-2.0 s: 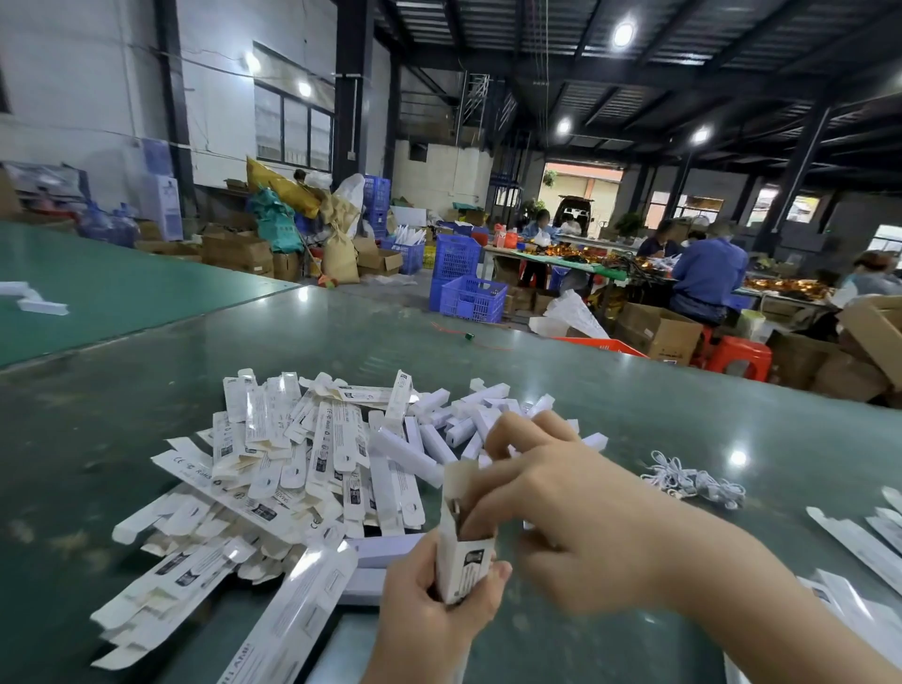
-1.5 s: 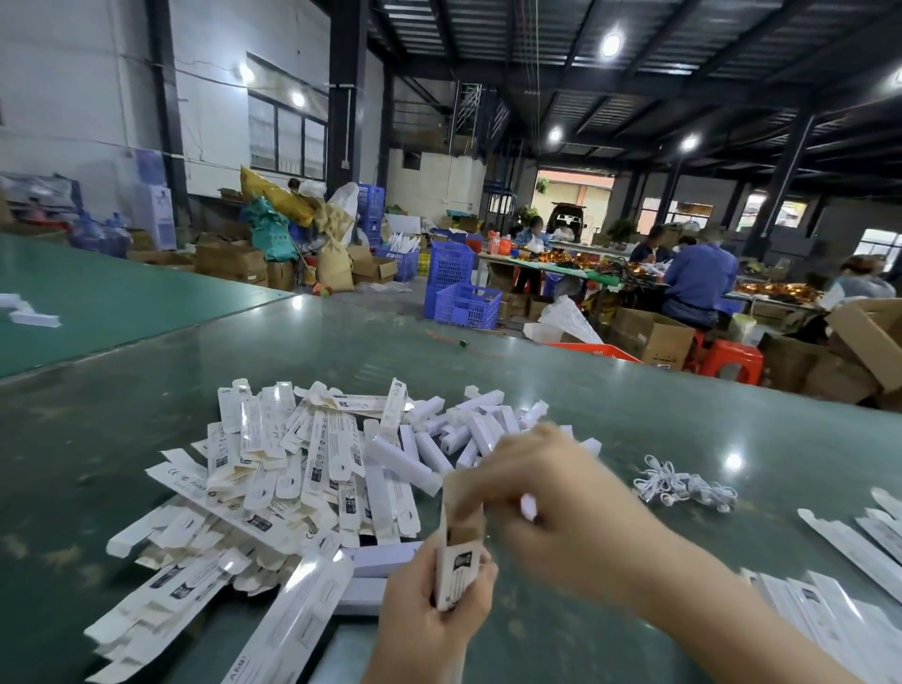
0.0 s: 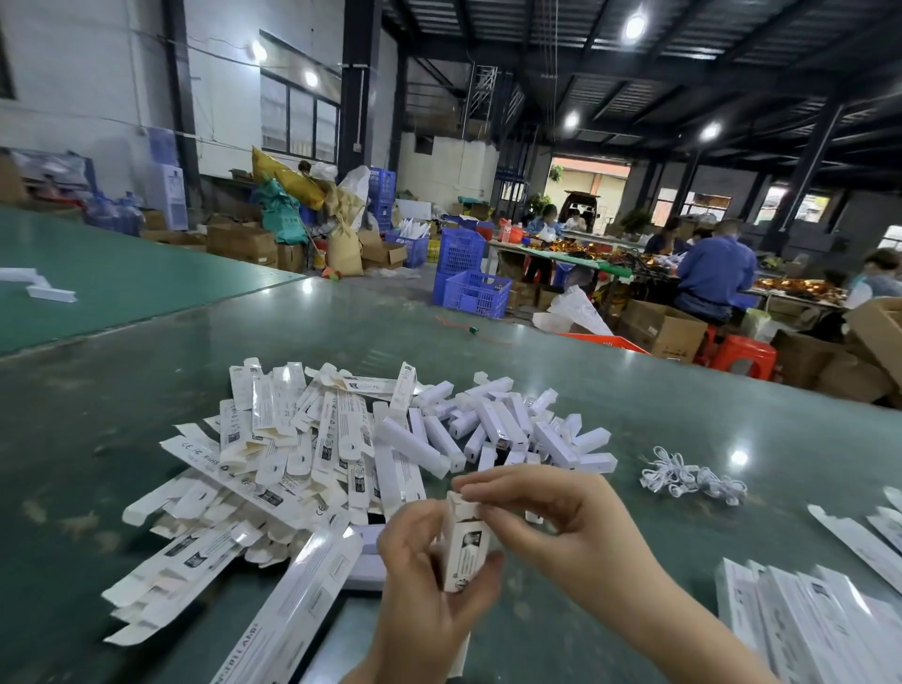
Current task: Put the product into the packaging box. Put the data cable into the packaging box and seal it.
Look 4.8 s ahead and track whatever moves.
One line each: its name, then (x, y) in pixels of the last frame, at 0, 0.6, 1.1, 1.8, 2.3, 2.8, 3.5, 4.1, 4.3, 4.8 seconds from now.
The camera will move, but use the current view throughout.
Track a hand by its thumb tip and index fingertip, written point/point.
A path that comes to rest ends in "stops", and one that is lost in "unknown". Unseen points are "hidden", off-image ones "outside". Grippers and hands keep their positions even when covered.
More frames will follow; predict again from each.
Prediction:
white packaging box: (464, 550) (460, 553) (749, 602) hidden hidden hidden hidden hidden hidden hidden
white packaging box: (293, 604) (293, 604) (293, 604) (295, 602) (298, 600) (268, 585) (423, 540) (449, 515) (457, 518) (450, 534)
left hand: (499, 562)/(459, 514) (497, 547)/(452, 485) (436, 529)/(426, 487) (421, 590)/(428, 527) unknown
right hand: (479, 514)/(458, 495) (492, 541)/(453, 517) (711, 524)/(710, 511) (628, 537)/(618, 494) (404, 543)/(364, 511) (390, 534)/(377, 516) (472, 542)/(482, 546) (441, 487)/(448, 449) (457, 491)/(454, 471) (459, 473)/(445, 471)

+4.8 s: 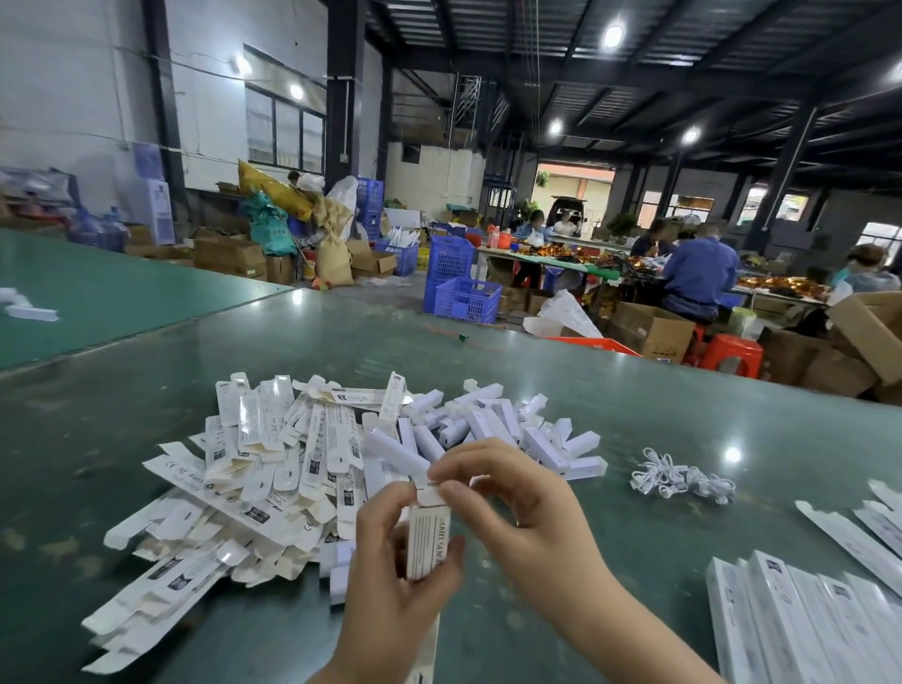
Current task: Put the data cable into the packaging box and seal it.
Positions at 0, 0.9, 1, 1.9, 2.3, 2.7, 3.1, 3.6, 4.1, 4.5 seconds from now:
white packaging box: (427, 547) (413, 551) (415, 550) (411, 541) (428, 558) (422, 549) (435, 554) (436, 556) (447, 554) (451, 552)
white bar-shaped product: (525, 488) (525, 488) (525, 488) (525, 488) (525, 496) (538, 410) (462, 439) hidden hidden hidden
left hand: (463, 552)/(417, 489) (457, 540)/(408, 486) (458, 542)/(408, 492) (459, 528)/(458, 529) (493, 565)/(464, 586) (490, 548)/(447, 568) (508, 560)/(459, 574) (505, 575)/(471, 551) (503, 562)/(482, 561) (492, 566)/(476, 538)
right hand: (440, 484)/(425, 482) (506, 525)/(406, 489) (504, 517)/(406, 483) (479, 570)/(451, 514) (507, 520)/(535, 508) (563, 389)/(564, 351) (500, 405)/(462, 347) (413, 477)/(388, 445) (650, 452)/(638, 432) (640, 495)/(624, 496)

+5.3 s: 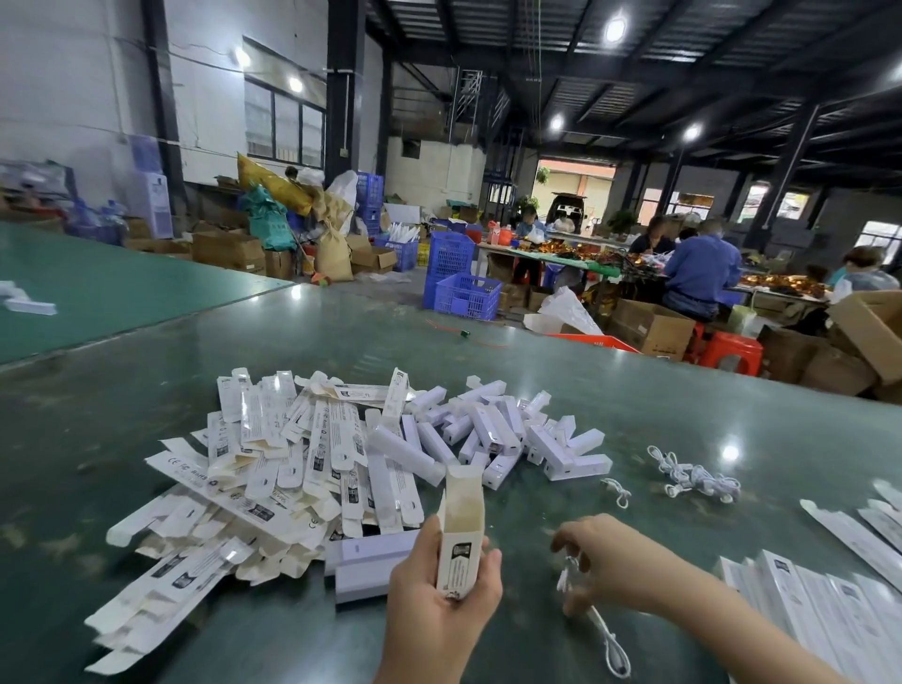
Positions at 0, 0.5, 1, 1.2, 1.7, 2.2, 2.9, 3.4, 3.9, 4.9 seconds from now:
coiled white data cable: (569, 575) (551, 529) (520, 451) (465, 476) (473, 503) (477, 515) (470, 508) hidden hidden hidden
left hand: (505, 565)/(491, 536) (501, 560)/(492, 550) (497, 559)/(492, 536) (496, 560)/(486, 534) (497, 563)/(479, 539) (503, 566)/(468, 535) (509, 567)/(476, 542) (503, 568)/(472, 551) (503, 578)/(452, 513) (499, 558)/(434, 495)
right hand: (560, 603)/(546, 545) (541, 478)/(496, 486) (507, 460)/(496, 438) (473, 482)/(440, 470) (456, 499)/(420, 494) (519, 517)/(476, 500) (456, 508)/(447, 493) (428, 510)/(436, 519) (432, 565)/(421, 525) (454, 500)/(441, 502)

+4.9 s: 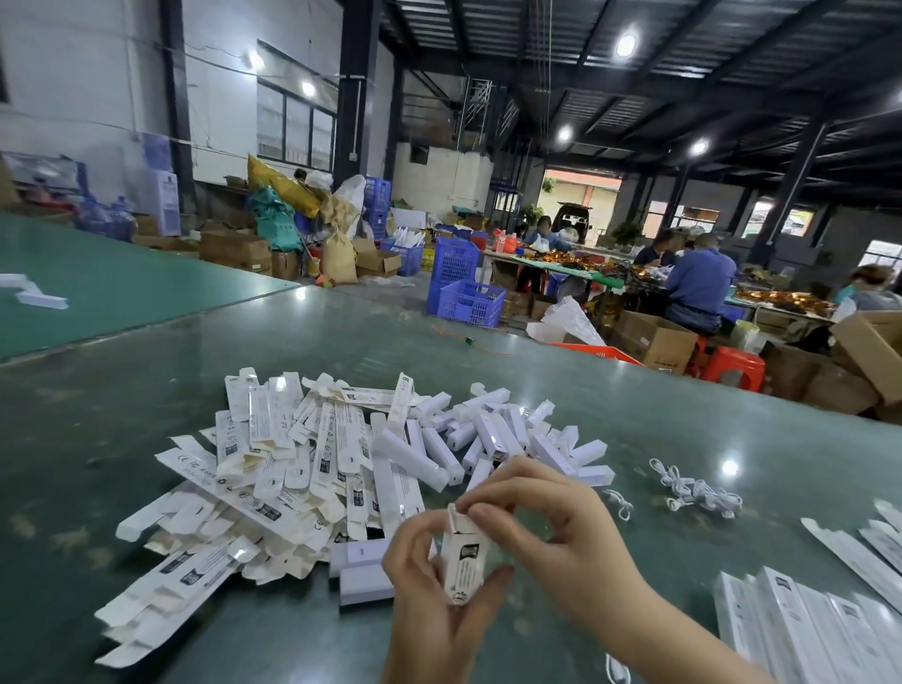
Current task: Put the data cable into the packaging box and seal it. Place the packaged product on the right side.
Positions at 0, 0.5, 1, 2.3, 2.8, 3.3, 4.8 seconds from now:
white packaging box: (464, 561) (457, 564) (611, 576) (762, 601) (762, 601) hidden hidden
white packaging box: (388, 494) (388, 494) (388, 494) (389, 488) (437, 404) (473, 516) (504, 529)
left hand: (506, 566)/(445, 502) (493, 552)/(433, 484) (436, 566)/(429, 510) (417, 555)/(382, 522) (446, 556)/(393, 497) (472, 550)/(448, 503) (461, 551)/(450, 512)
right hand: (466, 507)/(452, 508) (461, 517)/(440, 519) (602, 479)/(595, 466) (405, 513)/(426, 483) (452, 391)/(424, 390) (498, 582)/(475, 484) (447, 527)/(470, 497)

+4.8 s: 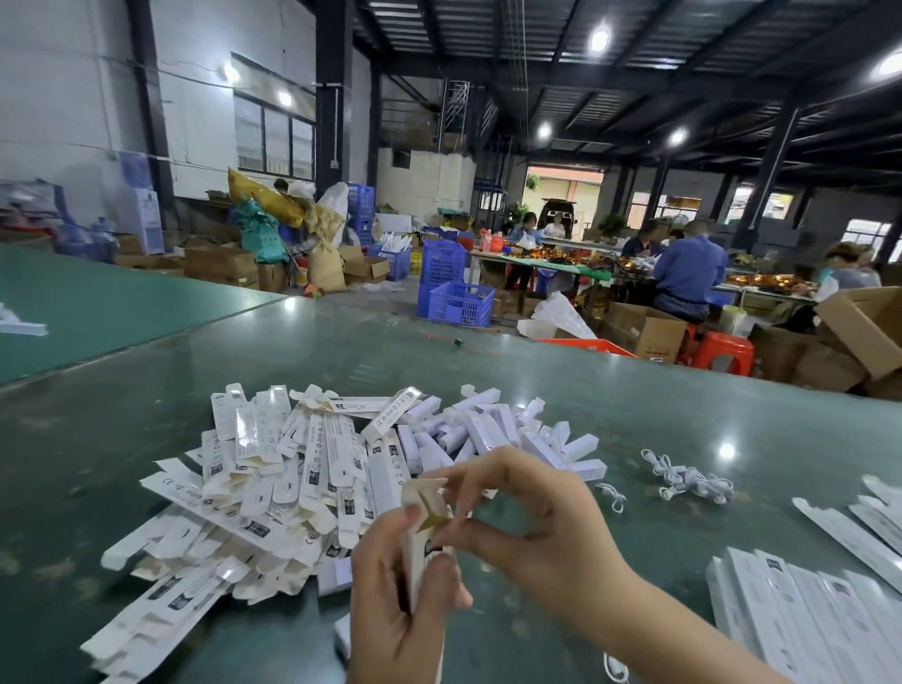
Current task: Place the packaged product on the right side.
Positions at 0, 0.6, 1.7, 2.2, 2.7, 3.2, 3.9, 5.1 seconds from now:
white packaging box: (424, 547) (413, 561) (502, 600) (476, 524) (431, 549) (445, 551) (446, 540) (455, 542)
white bar-shaped product: (544, 453) (544, 453) (544, 453) (544, 453) (544, 453) (546, 455) (489, 414) hidden
left hand: (445, 557)/(428, 520) (425, 544)/(396, 494) (401, 506)/(427, 504) (520, 568)/(472, 509) (449, 537)/(428, 542) (490, 576)/(470, 551) (493, 554)/(473, 547) (496, 560)/(468, 542)
right hand: (426, 535)/(446, 504) (419, 507)/(406, 504) (478, 533)/(415, 533) (457, 582)/(491, 561) (624, 504)/(612, 494) (577, 487)/(567, 448) (570, 357)/(536, 323) (607, 464)/(589, 446)

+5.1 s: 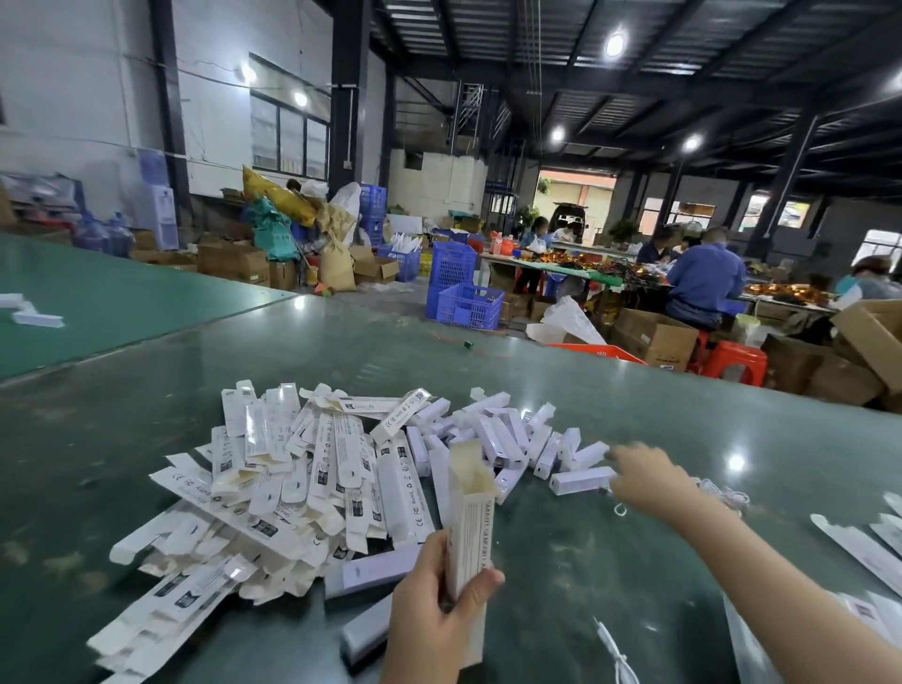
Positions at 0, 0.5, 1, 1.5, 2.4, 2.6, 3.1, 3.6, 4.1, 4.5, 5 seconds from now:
white packaging box: (471, 550) (475, 551) (475, 549) (476, 552) (484, 564) (465, 555) (444, 562) (453, 572) (457, 574) (456, 573) (492, 576)
coiled white data cable: (619, 505) (606, 499) (587, 503) (507, 469) (490, 474) hidden hidden hidden hidden hidden hidden
left hand: (508, 569)/(479, 549) (512, 584)/(480, 552) (515, 586)/(478, 547) (520, 582)/(485, 552) (524, 594)/(482, 531) (506, 587)/(441, 493) (479, 586)/(434, 504) (477, 588)/(457, 518) (478, 572)/(412, 498) (476, 567)/(412, 491) (453, 577)/(429, 499)
right hand: (621, 473)/(603, 454) (615, 513)/(609, 489) (583, 511)/(592, 499) (489, 483)/(488, 468) (478, 480)/(481, 507) (529, 469)/(497, 477) (492, 524)/(452, 482) (463, 523)/(462, 520) (460, 526)/(453, 523) (458, 518)/(447, 518) (497, 509)/(497, 492)

